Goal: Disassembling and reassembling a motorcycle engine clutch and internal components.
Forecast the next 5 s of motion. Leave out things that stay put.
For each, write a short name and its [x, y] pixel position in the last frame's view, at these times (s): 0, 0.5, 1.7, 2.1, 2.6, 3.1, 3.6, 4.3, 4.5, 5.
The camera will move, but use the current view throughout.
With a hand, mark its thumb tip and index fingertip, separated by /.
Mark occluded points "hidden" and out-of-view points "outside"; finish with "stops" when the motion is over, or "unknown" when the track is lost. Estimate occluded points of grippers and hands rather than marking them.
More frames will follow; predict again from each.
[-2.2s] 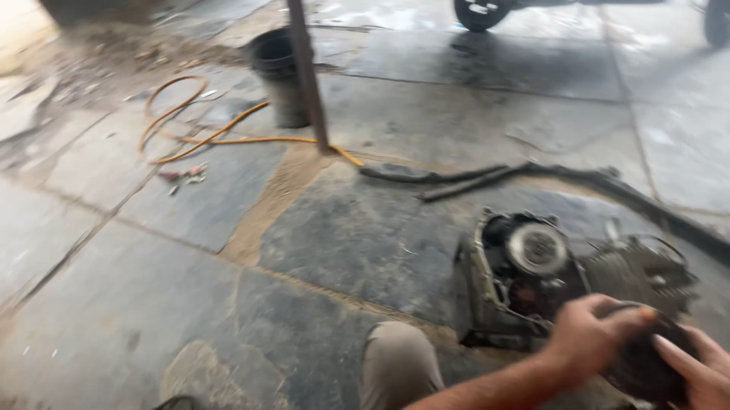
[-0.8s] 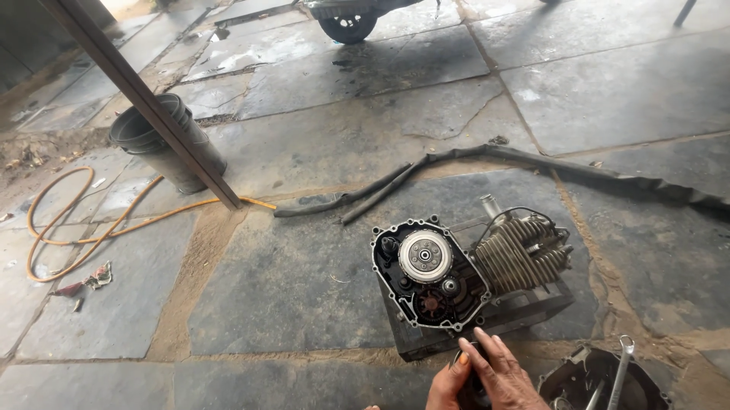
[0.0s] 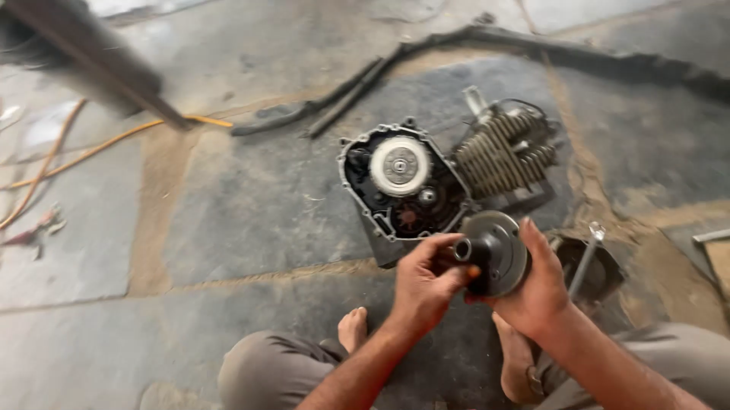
round metal oil filter rotor: [492, 254] [548, 233] [457, 282] [463, 291] stops
left hand: [476, 275]/[467, 243] [439, 243]/[438, 237] [352, 203]/[347, 195] [316, 198]/[313, 188] [336, 165]/[336, 159] [357, 176]/[350, 175] [361, 176]/[355, 181] [360, 168]/[352, 148] stops
right hand: [536, 225]/[481, 228] [626, 205]/[532, 198] [450, 306]/[448, 262] [459, 306]/[464, 259] [529, 267]/[522, 215] [514, 297]/[499, 239] [529, 302]/[514, 244] [515, 289]/[502, 232] [513, 293]/[499, 236] [499, 291]/[480, 237]

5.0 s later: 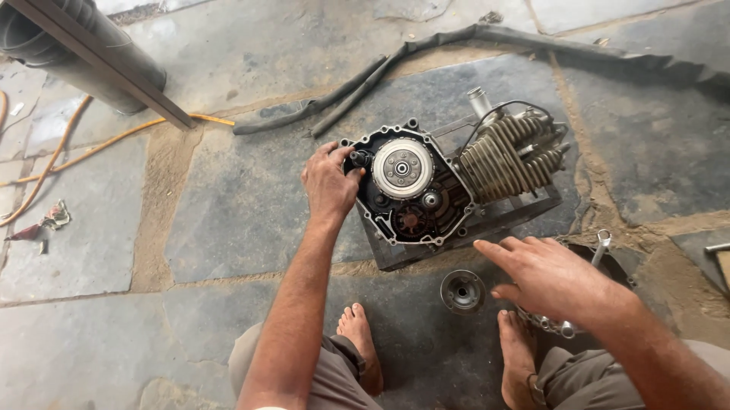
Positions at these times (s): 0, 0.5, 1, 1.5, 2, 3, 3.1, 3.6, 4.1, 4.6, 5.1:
left hand: [363, 172]/[353, 151] [361, 157]/[357, 149] [362, 157]/[358, 153] [399, 198]/[375, 145] [428, 184]/[409, 137] [443, 156]/[423, 132] [449, 164]/[428, 137] [457, 175]/[434, 143] [448, 194]/[442, 151] [442, 184]/[438, 150] [439, 177]/[426, 145]
right hand: [497, 296]/[478, 241] [515, 306]/[493, 244] [511, 305]/[490, 246] [521, 300]/[506, 244] [522, 312]/[496, 250] [539, 320]/[511, 252] [542, 321]/[512, 252] [537, 315]/[515, 255] stops

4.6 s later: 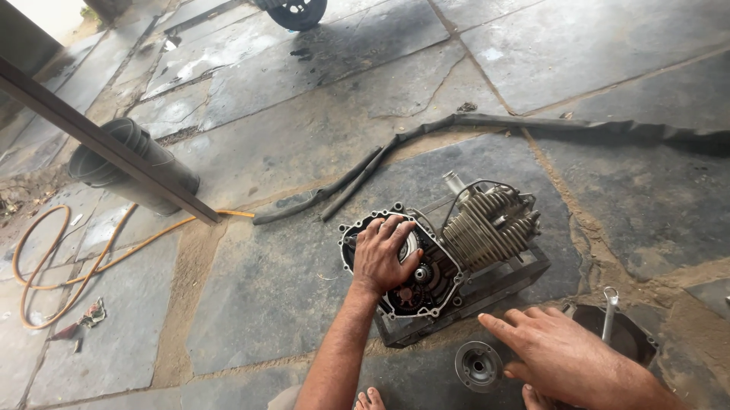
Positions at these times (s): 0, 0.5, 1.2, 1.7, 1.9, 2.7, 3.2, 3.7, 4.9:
left hand: [418, 252]/[411, 222] [415, 246]/[401, 219] [421, 266]/[418, 240] [420, 249]/[411, 230] [415, 240]/[404, 221] [415, 234]/[402, 218] [415, 231]/[402, 219] [410, 224]/[399, 218] [422, 246]/[418, 229]
right hand: [514, 378]/[487, 319] [511, 374]/[486, 317] [508, 376]/[486, 317] [509, 385]/[484, 323] [501, 369]/[472, 306] [501, 377]/[471, 312] [499, 379]/[470, 313] [490, 374]/[463, 311] [498, 357]/[476, 299]

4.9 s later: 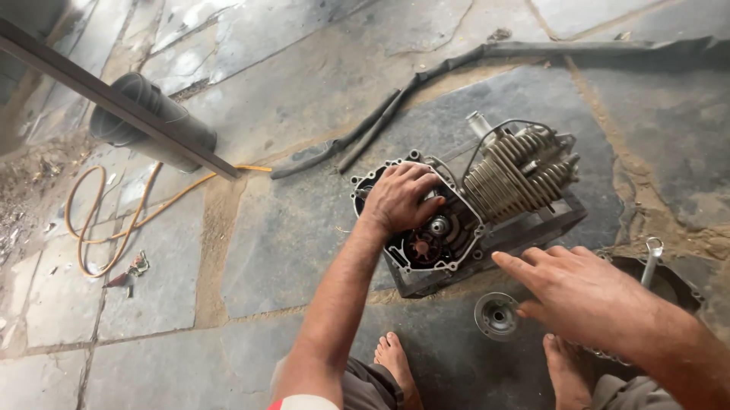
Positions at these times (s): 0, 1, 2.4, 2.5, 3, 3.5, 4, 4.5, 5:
small clutch lifter pin: hidden hidden [398, 200] [398, 200] [394, 202] [399, 206] [374, 208] [450, 293] [446, 290]
left hand: [443, 199]/[438, 181] [442, 184]/[429, 170] [404, 212]/[393, 196] [405, 212]/[393, 192] [403, 212]/[390, 197] [405, 212]/[397, 204] [373, 205]/[371, 194] [447, 292]/[452, 281] [438, 291]/[444, 280]
right hand: [525, 316]/[502, 255] [532, 302]/[512, 236] [523, 299]/[507, 241] [519, 304]/[502, 244] [517, 314]/[501, 260] [524, 315]/[506, 258] [523, 296]/[514, 242] [453, 305]/[446, 282] [453, 292]/[449, 283]

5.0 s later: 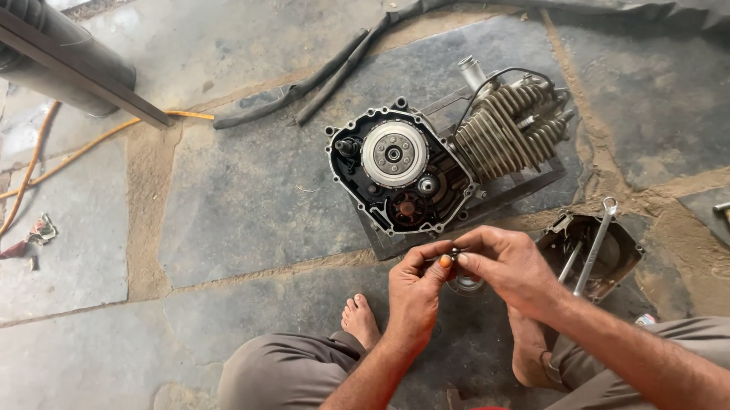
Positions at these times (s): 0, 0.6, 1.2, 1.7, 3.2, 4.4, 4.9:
left hand: [447, 258]/[450, 246] [444, 263]/[441, 248] [466, 270]/[454, 243] [463, 269]/[454, 241] [464, 269]/[463, 249] [456, 267]/[453, 248] [378, 258]/[388, 256]
right hand: [461, 259]/[453, 249] [462, 261]/[453, 255] [473, 261]/[463, 247] [473, 270]/[460, 250] [474, 261]/[467, 253] [468, 261]/[459, 253] [446, 262]/[446, 247]

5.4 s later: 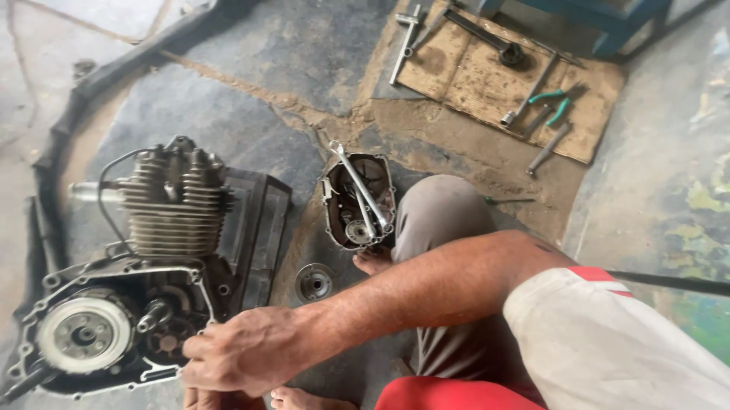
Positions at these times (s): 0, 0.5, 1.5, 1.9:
small clutch lifter pin: [226, 348] [213, 358] [225, 346] [211, 353]
right hand: [224, 386]/[203, 371] [211, 366]/[199, 361] [228, 355]/[207, 348] [216, 366]/[189, 364]

